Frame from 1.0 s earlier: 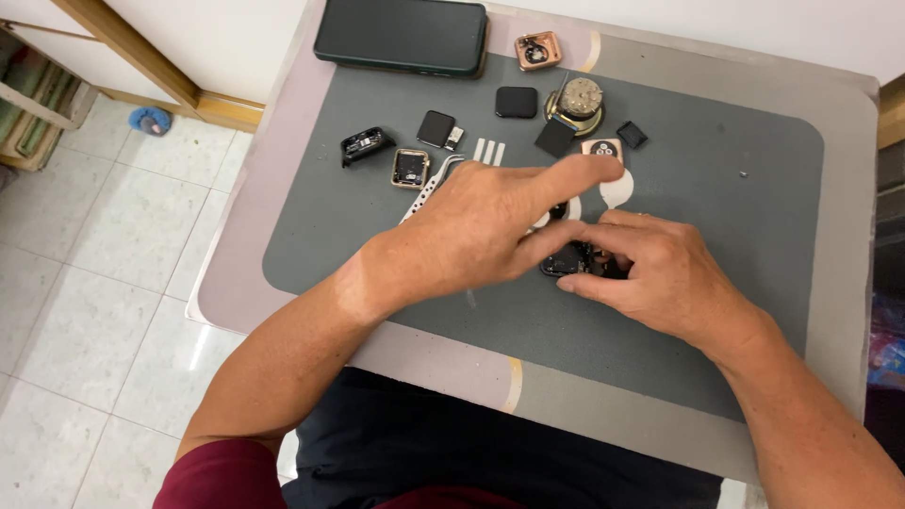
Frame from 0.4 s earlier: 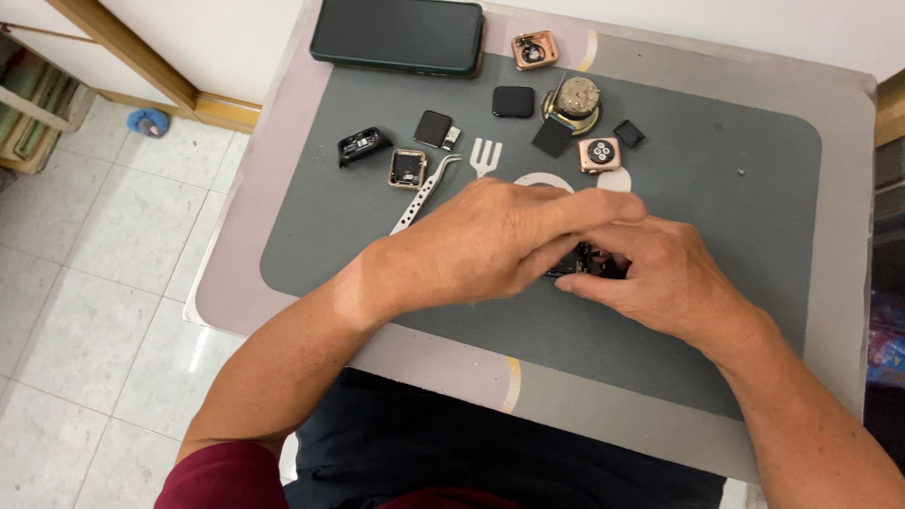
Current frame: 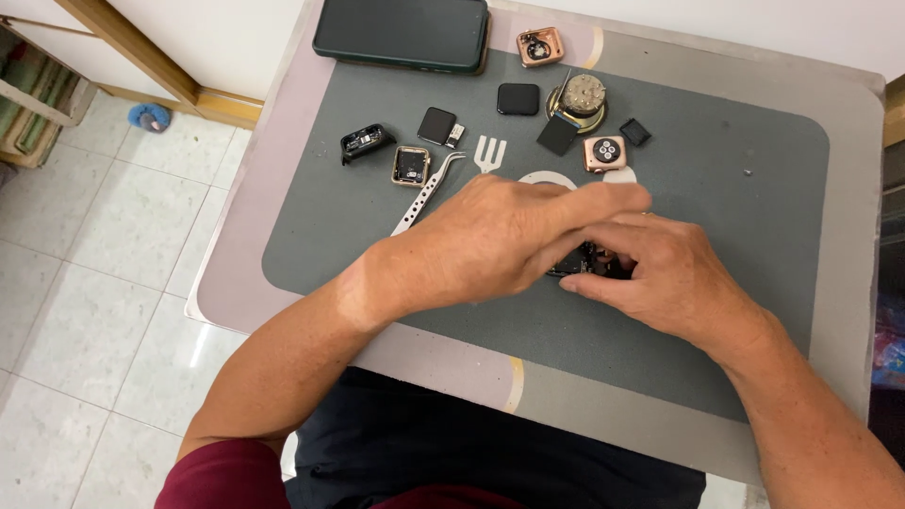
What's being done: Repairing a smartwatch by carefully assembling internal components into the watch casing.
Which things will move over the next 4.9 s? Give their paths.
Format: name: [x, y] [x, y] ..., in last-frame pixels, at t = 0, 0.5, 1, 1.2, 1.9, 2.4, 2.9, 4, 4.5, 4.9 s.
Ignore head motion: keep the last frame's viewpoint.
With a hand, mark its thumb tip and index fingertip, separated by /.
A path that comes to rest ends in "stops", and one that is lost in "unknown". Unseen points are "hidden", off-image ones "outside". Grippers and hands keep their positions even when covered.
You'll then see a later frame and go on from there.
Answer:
left hand: [578, 227]/[633, 200] [583, 224]/[619, 193] [581, 220]/[617, 197] [593, 227]/[615, 192] [586, 225]/[617, 184] [579, 228]/[625, 185] [569, 229]/[631, 199] [564, 216]/[621, 181] [574, 224]/[635, 193] [576, 226]/[637, 199]

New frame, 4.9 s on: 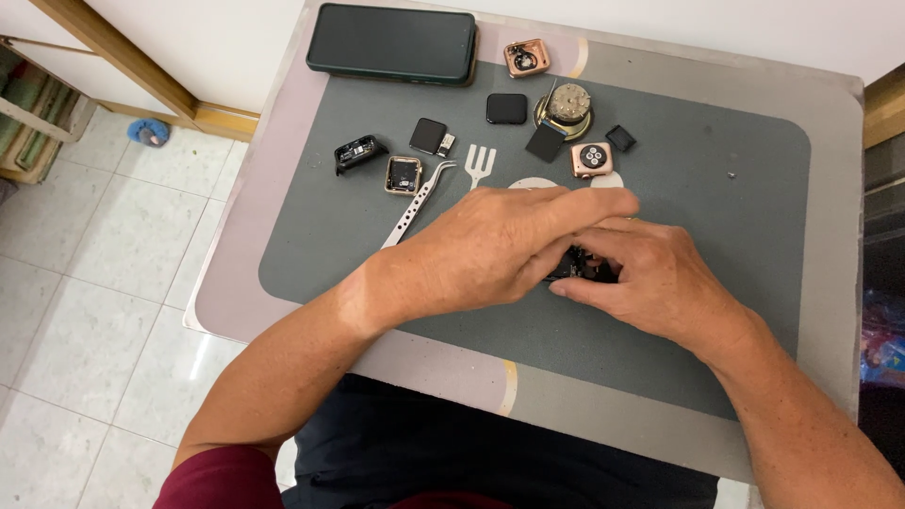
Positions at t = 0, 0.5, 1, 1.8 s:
left hand: [562, 230]/[619, 203] [566, 225]/[606, 186] [554, 227]/[608, 189] [568, 223]/[600, 180]
right hand: [561, 286]/[555, 248] [560, 287]/[555, 248] [560, 286]/[559, 244] [560, 286]/[576, 258]

